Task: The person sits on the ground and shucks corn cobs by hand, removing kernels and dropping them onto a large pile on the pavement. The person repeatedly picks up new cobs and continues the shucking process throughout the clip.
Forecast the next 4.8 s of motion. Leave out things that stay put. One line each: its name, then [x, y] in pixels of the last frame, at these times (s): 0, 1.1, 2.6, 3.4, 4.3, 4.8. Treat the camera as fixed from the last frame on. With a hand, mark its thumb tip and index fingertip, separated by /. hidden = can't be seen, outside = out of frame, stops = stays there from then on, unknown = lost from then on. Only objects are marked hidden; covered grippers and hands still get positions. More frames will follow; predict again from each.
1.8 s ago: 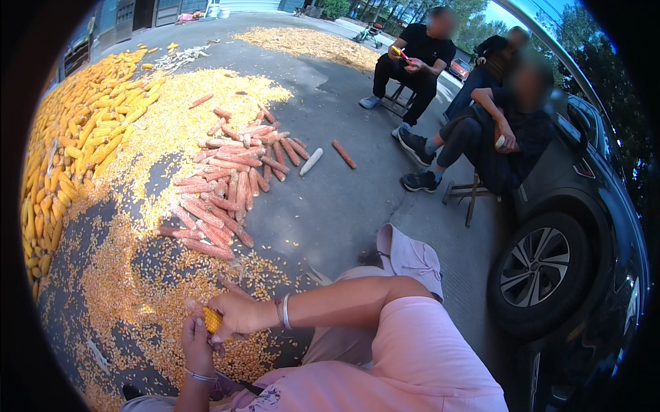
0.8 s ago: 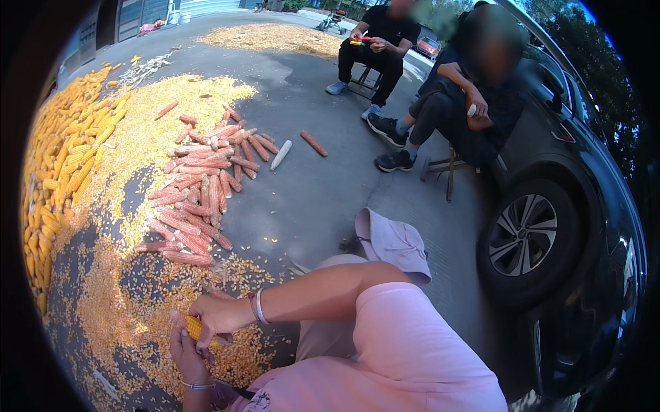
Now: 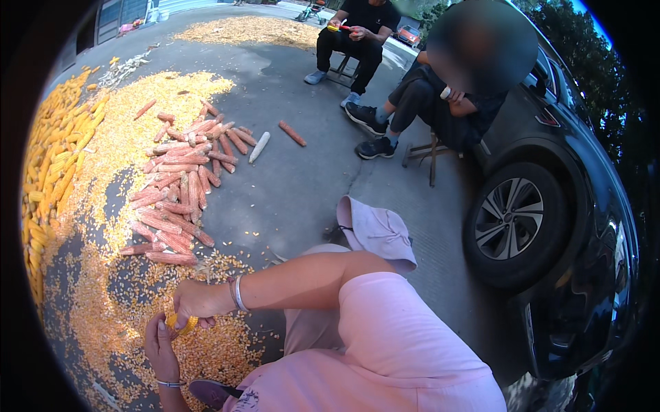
left hand: [158, 322]/[163, 318] [171, 327]/[175, 320] [173, 323]/[186, 327] [175, 320]/[187, 328] [165, 323]/[180, 331] [171, 325]/[182, 333]
right hand: [182, 327]/[185, 317] [163, 308]/[178, 311] [168, 305]/[190, 313] [175, 303]/[194, 304] [167, 321]/[186, 324] [169, 307]/[189, 318]

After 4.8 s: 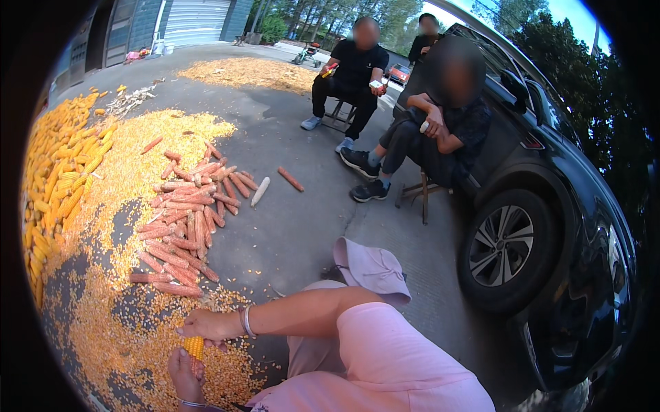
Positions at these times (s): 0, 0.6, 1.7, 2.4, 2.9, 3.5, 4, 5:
left hand: [179, 347]/[189, 355] [174, 346]/[190, 360] [183, 355]/[195, 355] [185, 352]/[196, 354] [190, 355]/[202, 361] [176, 348]/[187, 351] [173, 347]/[184, 351] [178, 349]/[183, 347]
right hand: [179, 329]/[197, 341] [180, 342]/[195, 347] [182, 342]/[199, 346] [180, 331]/[198, 341] [185, 337]/[205, 344] [180, 339]/[194, 344] [178, 337]/[193, 343] [175, 331]/[193, 340]

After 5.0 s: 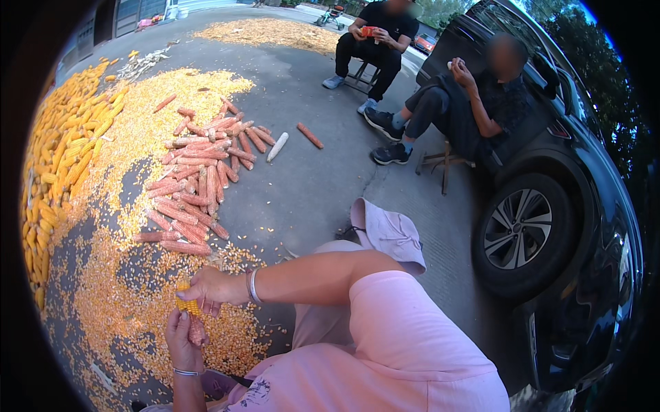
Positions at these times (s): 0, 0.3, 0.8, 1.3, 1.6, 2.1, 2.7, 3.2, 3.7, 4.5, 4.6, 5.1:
partly shelled yellow corn cob: [191, 310] [198, 314] [177, 296] [175, 311] [175, 316] [180, 317] [183, 318] [180, 316] [180, 318] [182, 315] [185, 315] [176, 319]
left hand: [181, 312]/[187, 310] [193, 318]/[193, 311] [178, 309]/[182, 309] [151, 304]/[164, 314] [158, 303]/[171, 321] [163, 307]/[170, 324] [163, 307]/[176, 323] [160, 307]/[174, 320] [166, 310]/[177, 320] [168, 312]/[179, 321] [169, 311]/[181, 320] [160, 310]/[174, 319]
right hand: [178, 293]/[197, 303] [182, 305]/[198, 309] [166, 289]/[172, 291] [167, 291]/[176, 313] [169, 306]/[185, 316] [181, 305]/[189, 305] [182, 303]/[185, 302] [174, 301]/[186, 307] [175, 302]/[181, 300] [177, 301]/[189, 302] [176, 301]/[189, 302] [169, 309]/[182, 306]

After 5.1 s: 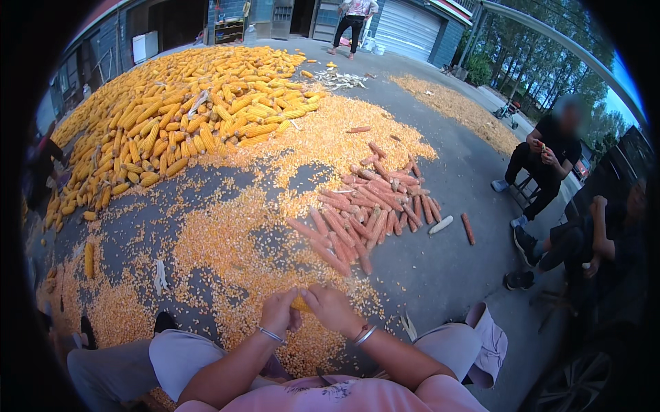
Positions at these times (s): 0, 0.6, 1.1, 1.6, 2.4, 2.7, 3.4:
partly shelled yellow corn cob: [301, 304] [303, 304] [300, 299] [308, 304] [310, 292] [312, 293] [305, 310]
left hand: [293, 289]/[297, 302] [295, 293]/[299, 306] [291, 286]/[294, 298] [299, 292]/[301, 305] [306, 295]/[307, 301] [306, 296]/[313, 295] [296, 298]/[301, 305]
right hand: [304, 294]/[313, 299] [307, 291]/[316, 299] [306, 294]/[309, 296] [313, 287]/[316, 297] [328, 266]/[326, 283] [328, 264]/[330, 281] [312, 281]/[318, 292]

